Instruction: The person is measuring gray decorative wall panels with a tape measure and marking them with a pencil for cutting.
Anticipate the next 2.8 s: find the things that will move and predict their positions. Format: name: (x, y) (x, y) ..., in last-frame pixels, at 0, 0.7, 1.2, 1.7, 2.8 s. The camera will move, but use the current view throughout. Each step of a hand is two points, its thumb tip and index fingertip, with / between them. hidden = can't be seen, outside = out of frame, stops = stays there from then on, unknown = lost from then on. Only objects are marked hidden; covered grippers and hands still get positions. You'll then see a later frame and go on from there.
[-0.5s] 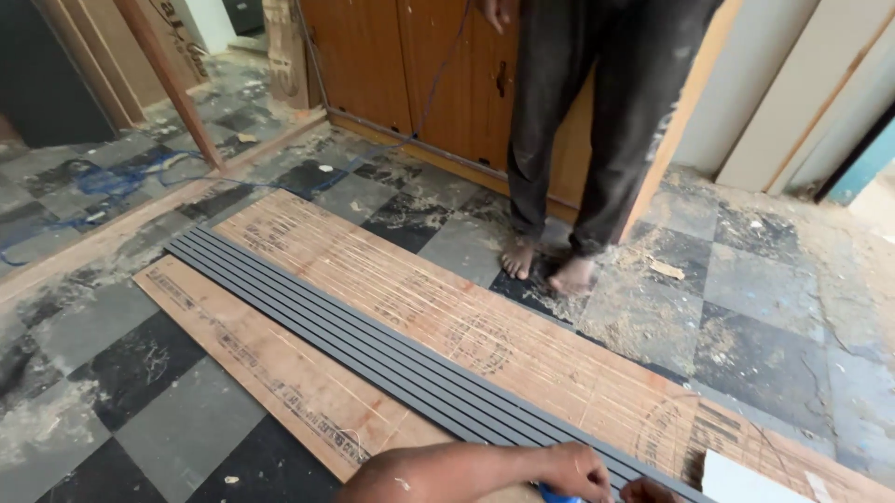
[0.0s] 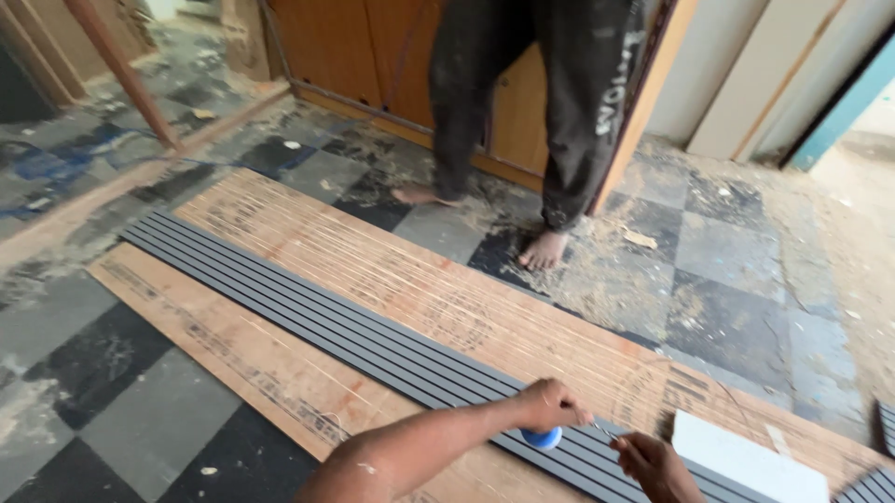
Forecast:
blue tape measure: (541, 436) (544, 409) (544, 404) (459, 454) hidden
left hand: (586, 420)/(572, 419) (588, 386)/(582, 398) (586, 386)/(582, 384) (502, 418)/(492, 433) outside
right hand: (618, 439)/(615, 450) (634, 415)/(634, 414) (632, 412)/(629, 413) (524, 458)/(524, 456) outside

